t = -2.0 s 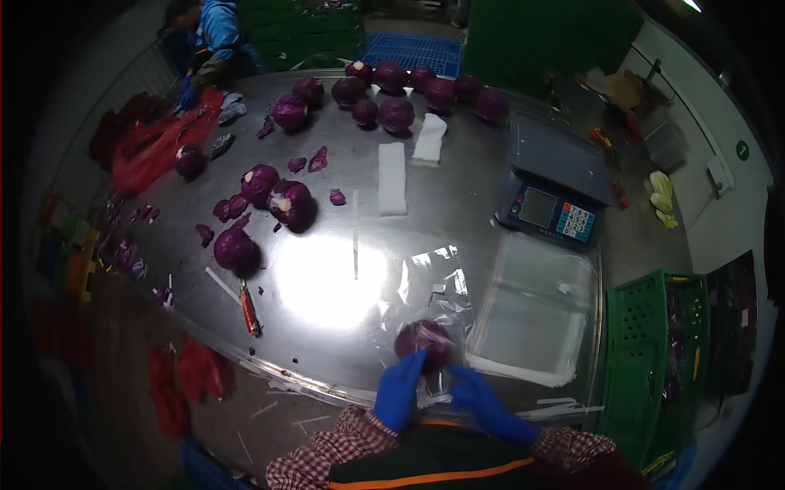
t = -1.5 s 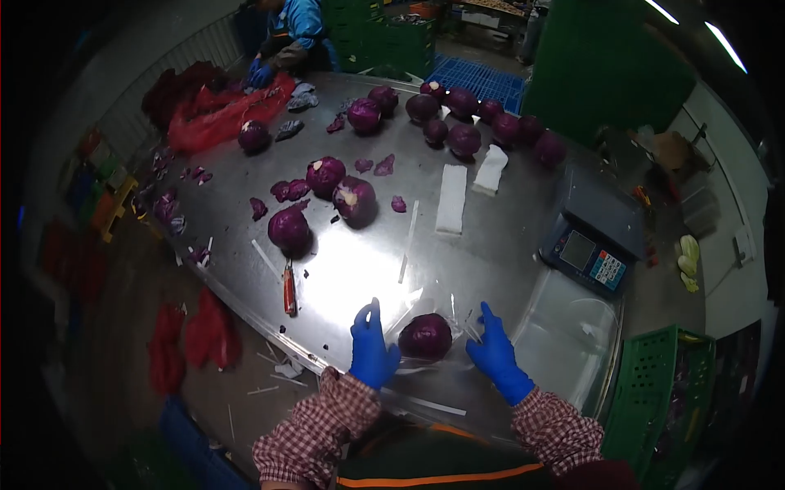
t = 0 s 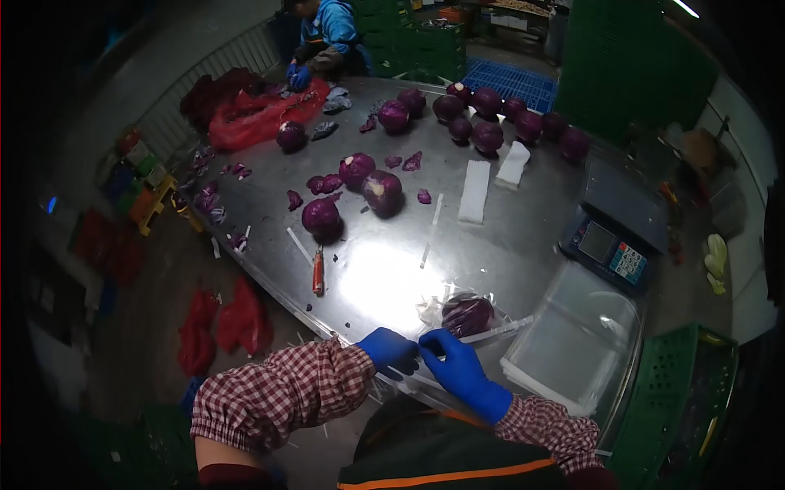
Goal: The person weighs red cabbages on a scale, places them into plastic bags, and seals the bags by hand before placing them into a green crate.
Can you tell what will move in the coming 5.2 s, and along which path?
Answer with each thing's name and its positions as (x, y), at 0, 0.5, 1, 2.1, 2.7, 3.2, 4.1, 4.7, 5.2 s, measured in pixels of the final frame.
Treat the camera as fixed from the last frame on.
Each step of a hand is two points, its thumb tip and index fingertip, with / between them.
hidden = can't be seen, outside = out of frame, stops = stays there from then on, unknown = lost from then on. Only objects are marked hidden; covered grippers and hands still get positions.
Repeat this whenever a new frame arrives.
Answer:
red cabbage: (467, 315) (473, 316) (477, 328) (489, 345) (498, 353) (498, 354) (494, 358) stops
clear plastic bag: (460, 321) (464, 319) (474, 331) (484, 357) (487, 367) (489, 369) stops
white adhesive backing strip: (497, 331) (497, 331) (497, 331) (524, 402) (494, 429) (527, 416) (527, 416) (527, 416) hidden
left hand: (419, 345)/(416, 357) (433, 345)/(431, 357) (458, 347)/(459, 358) (492, 404)/(490, 412) (464, 428)/(462, 436) (464, 431)/(465, 437) (467, 438)/(470, 442) (461, 435)/(465, 442) (461, 443)/(467, 448)
right hand: (425, 351)/(424, 339) (435, 359)/(438, 346) (583, 372)/(597, 368) (537, 369)/(540, 354) (528, 408)/(532, 394) (471, 447)/(466, 435) (469, 454)/(464, 441) (463, 453)/(460, 444) outside

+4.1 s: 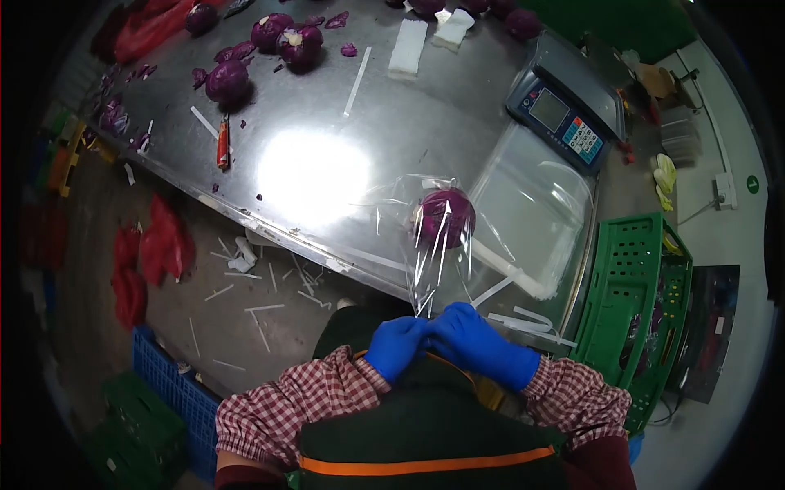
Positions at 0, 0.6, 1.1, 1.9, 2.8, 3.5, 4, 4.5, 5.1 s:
red cabbage: (444, 217) (442, 219) (441, 223) (455, 246) (414, 269) (630, 326) (623, 347) (648, 337) hidden
clear plastic bag: (438, 235) (434, 234) (437, 240) (462, 232) (415, 267) (630, 342) (627, 346) (650, 339) hidden
clear plastic bag: hidden hidden hidden hidden hidden hidden hidden (544, 204) (449, 129)
left hand: (425, 323)/(428, 330) (418, 319)/(423, 330) (420, 331)/(426, 338) (389, 174)/(405, 170) (395, 238)/(393, 217) (621, 259)/(641, 247) (510, 238)/(519, 226) (538, 166)/(538, 159) (395, 254)/(409, 228)
right hand: (433, 346)/(424, 328) (426, 344)/(420, 332) (547, 421)/(540, 411) (580, 231)/(578, 223) (458, 269)/(461, 258) (653, 330)/(648, 312) (636, 352)/(635, 345) (562, 321)/(583, 312) (501, 427)/(500, 417)

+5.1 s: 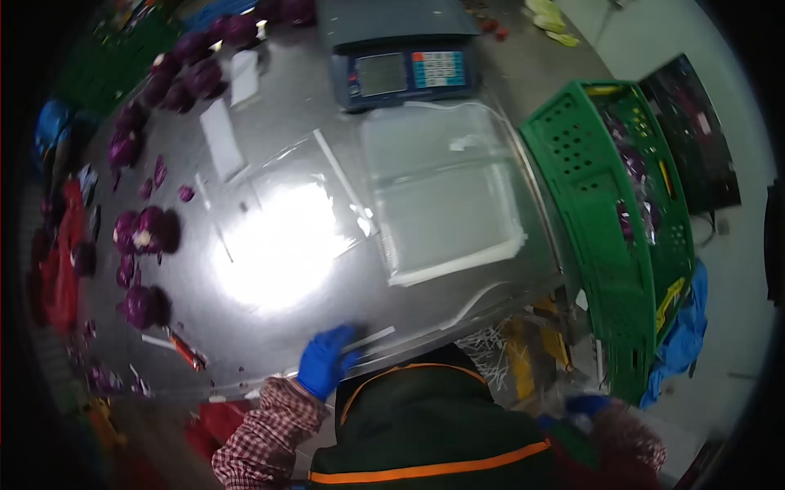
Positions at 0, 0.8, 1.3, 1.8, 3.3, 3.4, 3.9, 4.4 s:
red cabbage: (153, 230) (153, 230) (147, 233) (304, 206) (386, 334) (363, 319) (287, 313) (247, 340)
clear plastic bag: (300, 208) (256, 226) (253, 300) (271, 283) (312, 301) (297, 310) (266, 314) (234, 351)
left hand: (353, 351)/(345, 325) (289, 270)/(277, 246) (289, 334)/(281, 325) (300, 341)/(299, 332) (330, 325)/(326, 316) (321, 333)/(316, 324) (300, 349)/(277, 337) (202, 377)/(196, 367)
right hand: (555, 385)/(550, 374) (537, 317)/(528, 301) (134, 258)/(123, 202) (253, 188)/(239, 198) (377, 348)/(362, 330) (379, 326)/(362, 346) (300, 288)/(307, 264) (285, 321)/(255, 291)

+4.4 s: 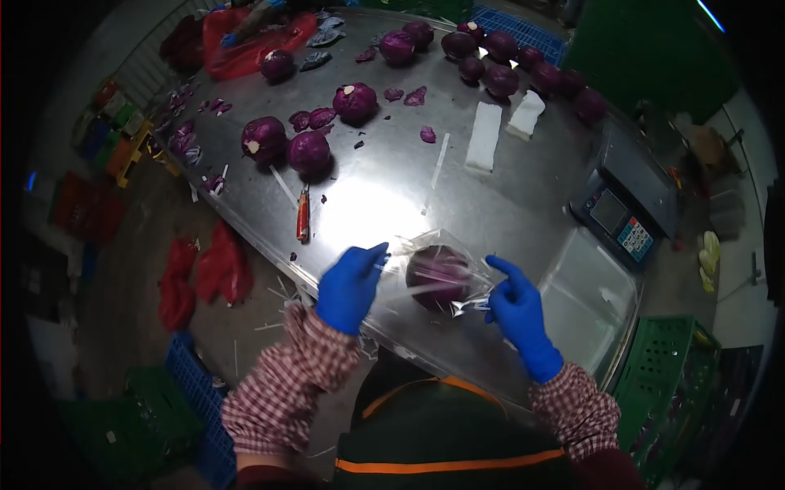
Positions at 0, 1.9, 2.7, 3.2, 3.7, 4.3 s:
red cabbage: (438, 277) (415, 294) (394, 294) (418, 283) (418, 276) (424, 284)
clear plastic bag: (432, 274) (407, 310) (386, 311) (409, 295) (406, 309) (426, 292)
white adhesive backing strip: hidden (417, 380) (499, 398) hidden hidden hidden
left hand: (384, 261)/(384, 250) (368, 324)/(382, 341) (348, 324)/(363, 341) (368, 309)/(355, 259) (391, 289)/(392, 276) (358, 289)/(366, 282)
right hand: (493, 296)/(491, 260) (471, 433)/(472, 410) (477, 420)/(475, 399) (459, 301)/(470, 254) (428, 290)/(420, 272) (511, 275)/(506, 271)

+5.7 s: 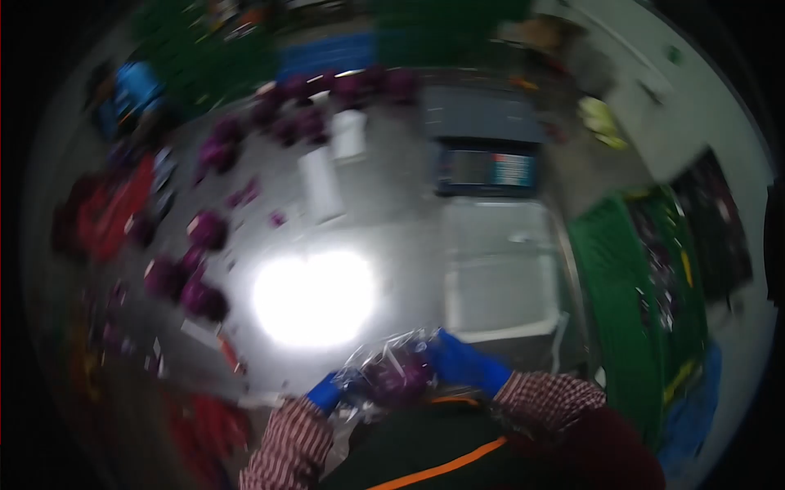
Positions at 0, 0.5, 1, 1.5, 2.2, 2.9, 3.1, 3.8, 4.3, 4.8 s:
red cabbage: (396, 374) (681, 313) (659, 295) hidden hidden hidden hidden hidden hidden hidden
clear plastic bag: (390, 371) (691, 315) (660, 290) hidden hidden hidden hidden hidden hidden hidden
red cabbage: (202, 298) (202, 298) (202, 298) (202, 298) (215, 277) (376, 345) (352, 324) (332, 337) (327, 347) (317, 354)
clear plastic bag: hidden hidden (512, 278) (349, 318) (304, 336) (341, 333) (336, 319) (340, 364) (328, 373) (313, 382)
left hand: (357, 389)/(366, 383) (527, 315)/(535, 294) (481, 283)/(479, 282) (351, 346)/(351, 340) (343, 373)/(336, 357) (361, 366)/(340, 334) (337, 354)/(315, 320) (334, 404)/(344, 404) (347, 425)/(346, 413) (328, 421)/(340, 425)
right hand: (428, 349)/(417, 343) (669, 317)/(664, 298) (654, 303)/(653, 309) (485, 227)/(478, 220) (203, 267)/(207, 267) (408, 349)/(418, 311) (378, 305)/(382, 294) (410, 360)/(407, 345) (344, 435)/(331, 425) (336, 441)/(322, 431)

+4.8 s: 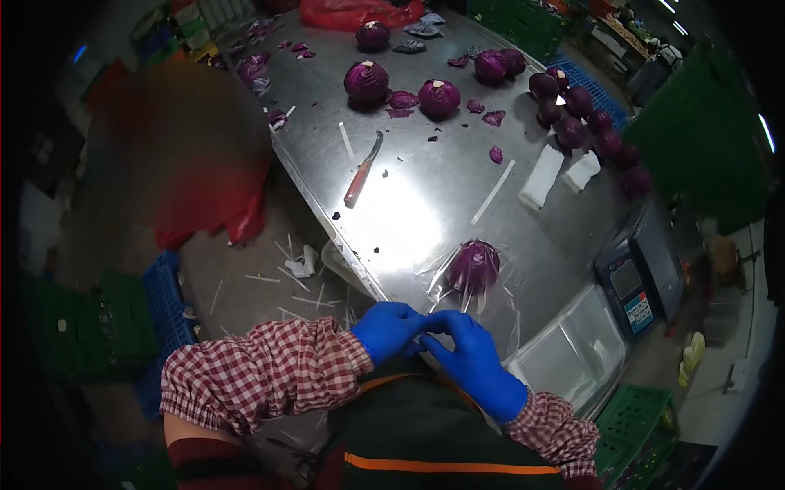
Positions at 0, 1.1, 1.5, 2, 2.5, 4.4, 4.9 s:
red cabbage: (473, 267) (490, 268) (461, 313) (468, 306) (450, 330) (635, 475) hidden
clear plastic bag: (470, 282) (491, 300) (473, 308) (478, 298) (449, 319) (637, 474) hidden
clear plastic bag: hidden hidden hidden hidden hidden (564, 372) (536, 277)
left hand: (429, 319)/(423, 331) (431, 312)/(442, 294) (416, 262)/(422, 269) (418, 262)/(420, 280) (417, 293)/(410, 284) (548, 362)/(552, 360) (504, 276)/(506, 273)
right hand: (427, 340)/(428, 321) (517, 310)/(514, 286) (537, 294)/(531, 296) (523, 304)/(529, 292) (481, 337)/(488, 328) (622, 481)/(627, 477) (533, 463)/(534, 468)

